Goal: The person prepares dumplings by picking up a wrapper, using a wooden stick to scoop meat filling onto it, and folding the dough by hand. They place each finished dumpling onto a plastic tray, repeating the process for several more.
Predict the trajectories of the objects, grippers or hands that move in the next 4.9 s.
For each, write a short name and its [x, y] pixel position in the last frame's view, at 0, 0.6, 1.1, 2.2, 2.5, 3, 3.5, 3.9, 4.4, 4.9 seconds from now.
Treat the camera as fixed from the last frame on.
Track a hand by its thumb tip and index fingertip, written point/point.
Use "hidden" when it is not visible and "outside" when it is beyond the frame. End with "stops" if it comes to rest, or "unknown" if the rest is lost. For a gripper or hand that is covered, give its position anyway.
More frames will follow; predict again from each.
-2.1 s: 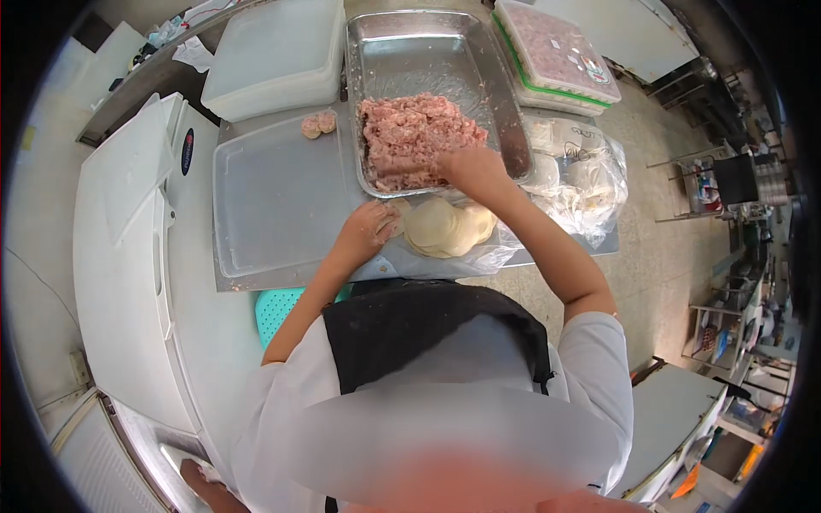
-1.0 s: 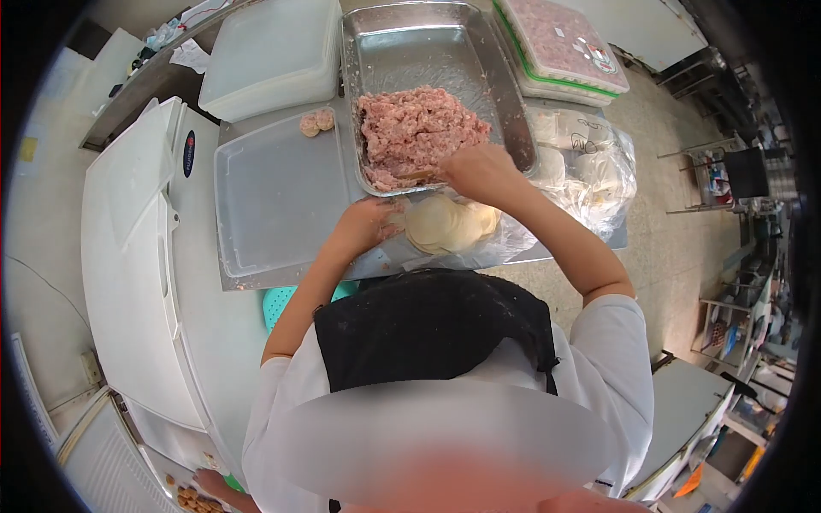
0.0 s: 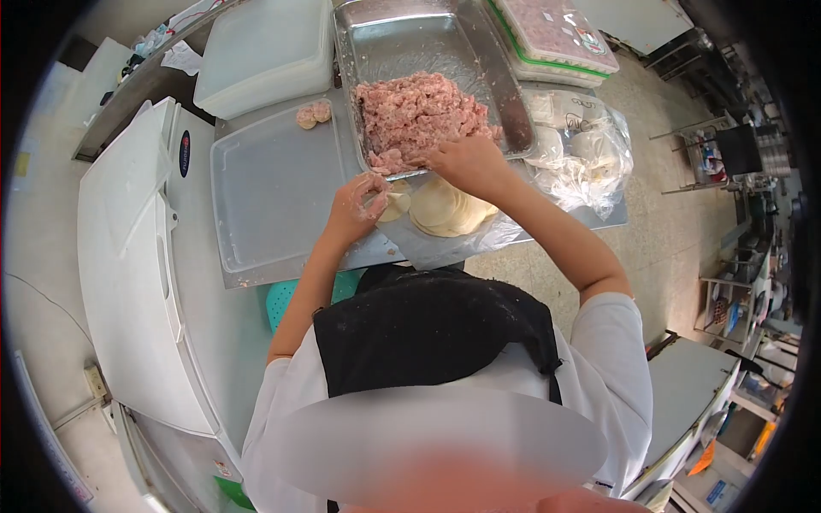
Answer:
wooden filling stick: [423, 162] [470, 127] [467, 119] [499, 91] [492, 90] [464, 101] [468, 123] [475, 122] [447, 119] [418, 125]
round dumpling wrapper: [393, 196] [394, 122] [409, 108] [422, 87] [443, 87] [414, 111] [436, 122] [413, 112] [396, 111] [365, 117]
left hand: [383, 195]/[381, 190] [370, 110]/[390, 103] [357, 91]/[399, 82] [402, 79]/[404, 69] [447, 95]/[434, 50] [436, 119]/[415, 101] [454, 132]/[442, 103] [435, 136]/[422, 106] [412, 134]/[403, 105] [383, 143]/[377, 106]
right hand: [439, 169]/[444, 162] [480, 134]/[472, 137] [498, 141]/[492, 129] [514, 94]/[503, 93] [518, 98]/[506, 110] [507, 113]/[492, 101] [518, 135]/[502, 125] [509, 139]/[503, 128] [487, 153]/[485, 135] [464, 157]/[462, 136]

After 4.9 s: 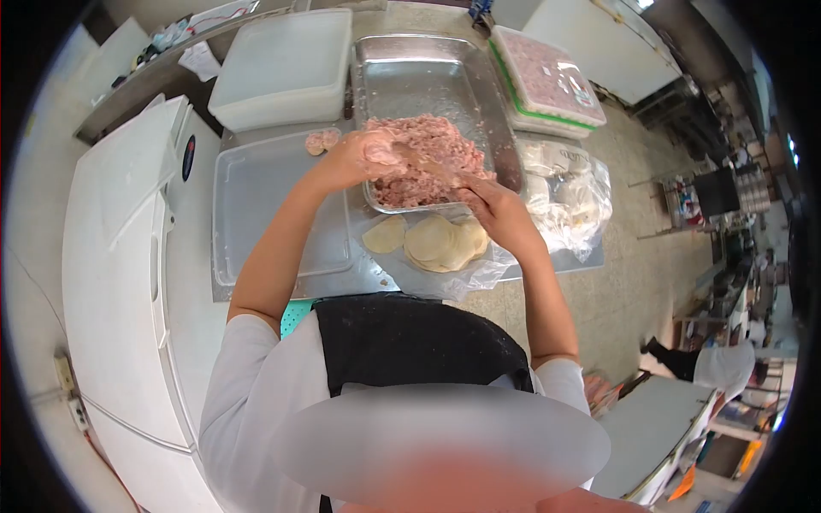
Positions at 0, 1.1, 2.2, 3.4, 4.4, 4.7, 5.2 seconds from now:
wooden filling stick: [428, 165] [450, 164] [428, 193] [432, 200] [471, 170] [503, 160] [488, 174]
round dumpling wrapper: [382, 151] [299, 144] stops
round dumpling wrapper: [385, 235] [385, 235] [397, 243] [402, 233] [416, 158] [428, 150] [452, 179]
left hand: [397, 178]/[392, 143] [342, 193]/[345, 183] [398, 231]/[397, 224] [400, 234]/[396, 221] [381, 128]/[417, 125] [419, 138]/[429, 118] [475, 188]/[472, 160]
right hand: [467, 198]/[466, 179] [458, 169]/[475, 173] [456, 193]/[460, 196] [448, 200]/[451, 201] [501, 189]/[495, 175] [520, 173]/[509, 160] [514, 182]/[499, 171]

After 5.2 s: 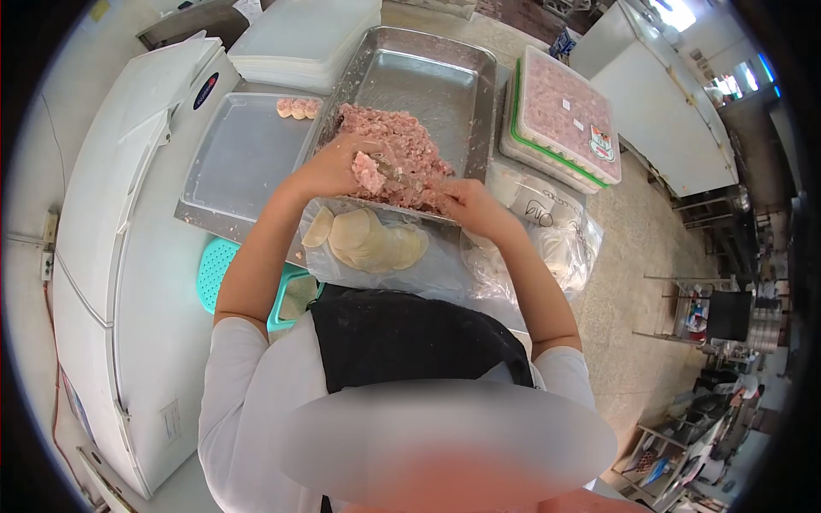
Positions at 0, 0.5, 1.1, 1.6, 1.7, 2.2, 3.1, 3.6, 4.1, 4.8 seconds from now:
wooden filling stick: [410, 177] [440, 176] [389, 143] [366, 159] [378, 171] [372, 180] [374, 179] [352, 176] [343, 187] [369, 187]
round dumpling wrapper: [367, 171] [355, 150] [342, 146] [258, 133] [254, 126] [273, 107] stops
round dumpling wrapper: [317, 228] [317, 228] [317, 228] [317, 228] [317, 228] [317, 228] [322, 223] [311, 202] [317, 149] [317, 145]
left hand: [378, 183]/[388, 154] [371, 165]/[364, 138] [352, 168]/[353, 127] [261, 149]/[264, 124] [259, 139]/[259, 116] [276, 111]/[269, 85] [314, 217]/[319, 209] [298, 190]/[306, 188] [302, 137]/[312, 132] [302, 139]/[309, 132]
right hand: [437, 194]/[427, 178] [464, 184]/[466, 178] [437, 174]/[434, 154] [375, 184]/[385, 168] [388, 195]/[398, 181] [378, 202]/[388, 200] [396, 184]/[403, 189] [372, 185]/[379, 187] [358, 194]/[364, 199] [378, 191]/[389, 199]

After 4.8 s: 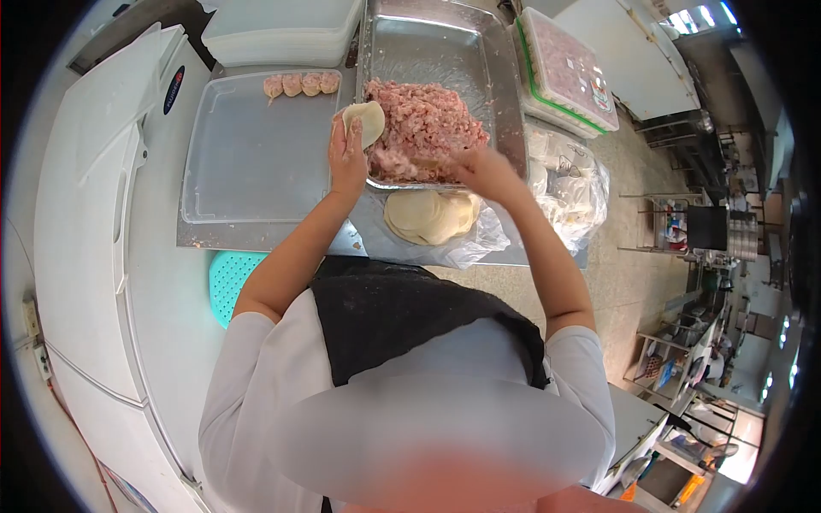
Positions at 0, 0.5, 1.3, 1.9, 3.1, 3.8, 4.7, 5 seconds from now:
wooden filling stick: [434, 163] [425, 174] [420, 166] [466, 145] [511, 132] [494, 135] [421, 124] [438, 159]
round dumpling wrapper: [363, 124] [364, 124] [373, 151] [389, 120] [456, 120] [427, 131] [348, 100] [253, 110]
left hand: [354, 121]/[354, 111] [351, 118]/[353, 109] [355, 144]/[365, 137] [374, 110]/[385, 101] [468, 125]/[464, 84] [443, 143]/[431, 101] [368, 130]/[360, 100] [261, 124]/[253, 98]
right hand: [449, 167]/[455, 172] [439, 178]/[443, 183] [433, 167]/[445, 170] [476, 153]/[465, 154] [533, 149]/[517, 141] [525, 154]/[517, 142] [457, 159]/[454, 137] [447, 181]/[450, 169]

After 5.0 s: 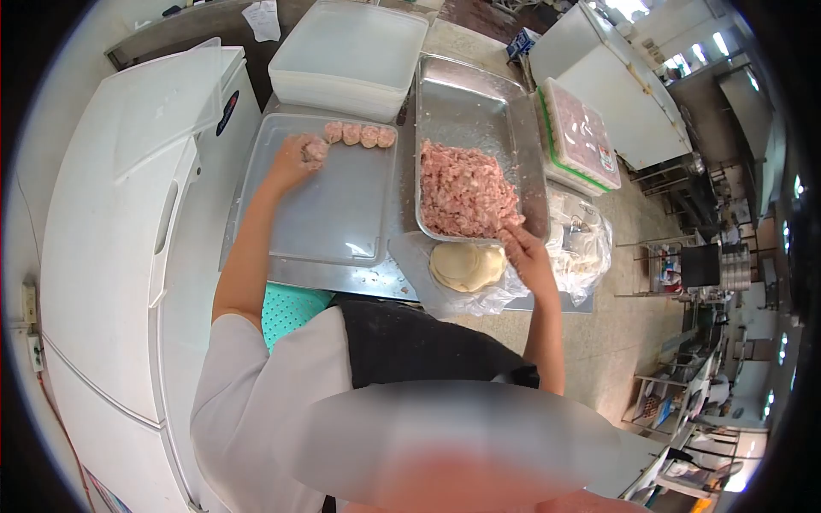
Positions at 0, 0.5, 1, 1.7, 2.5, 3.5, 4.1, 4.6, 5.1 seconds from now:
wooden filling stick: [490, 218] [361, 213] [362, 212] [433, 210] [497, 237] [470, 224] [528, 207] [504, 202] [550, 192]
round dumpling wrapper: [316, 151] [315, 132] stops
round dumpling wrapper: hidden hidden hidden hidden [485, 266] [464, 261] [479, 208] [481, 192] [512, 168]
left hand: [323, 167]/[317, 140] [320, 138]/[305, 100] [317, 137]/[312, 115] [331, 154]/[328, 149] [478, 270]/[481, 256] [459, 264]/[465, 252] [475, 201]/[475, 193] [443, 165]/[477, 166] [518, 173]/[503, 147]
right hand: [498, 237]/[498, 227] [377, 241]/[392, 217] [380, 240]/[393, 216] [449, 252]/[456, 232] [514, 235]/[513, 236] [487, 229]/[486, 230] [534, 216]/[521, 212] [531, 225]/[527, 212] [562, 202]/[549, 194]

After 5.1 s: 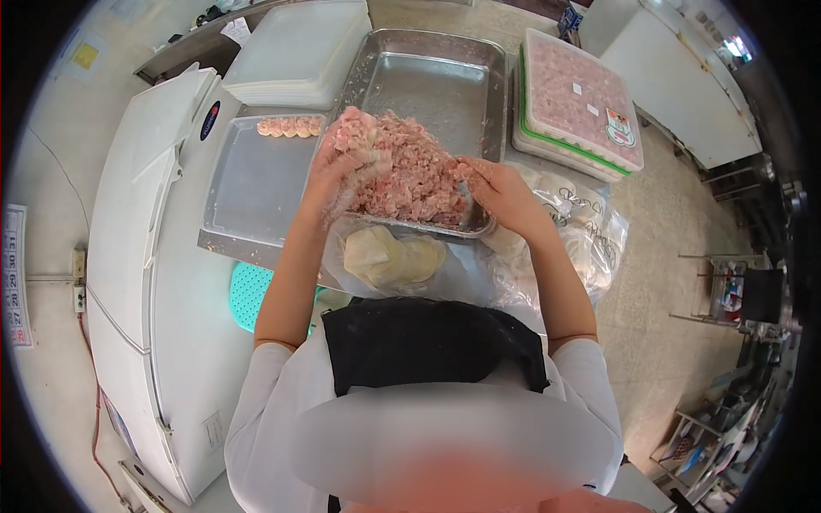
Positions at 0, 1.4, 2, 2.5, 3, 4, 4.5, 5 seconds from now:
wooden filling stick: [443, 164] [392, 179] [317, 185] [267, 164] [281, 201] [366, 163] [445, 181] [380, 202]
round dumpling wrapper: [358, 141] [341, 160] [293, 167] [253, 156] [242, 130] [252, 135] stops
left hand: [360, 146]/[359, 117] [358, 184]/[360, 163] [300, 191]/[310, 160] [259, 175]/[264, 147] [252, 135]/[243, 117] [342, 278]/[340, 268] [332, 205]/[331, 199] [339, 277]/[335, 268]
right hand: [459, 177]/[448, 167] [410, 214]/[409, 198] [346, 225]/[350, 206] [295, 198]/[298, 177] [289, 227]/[309, 204] [391, 206]/[389, 190] [466, 210]/[465, 195] [402, 210]/[407, 210]

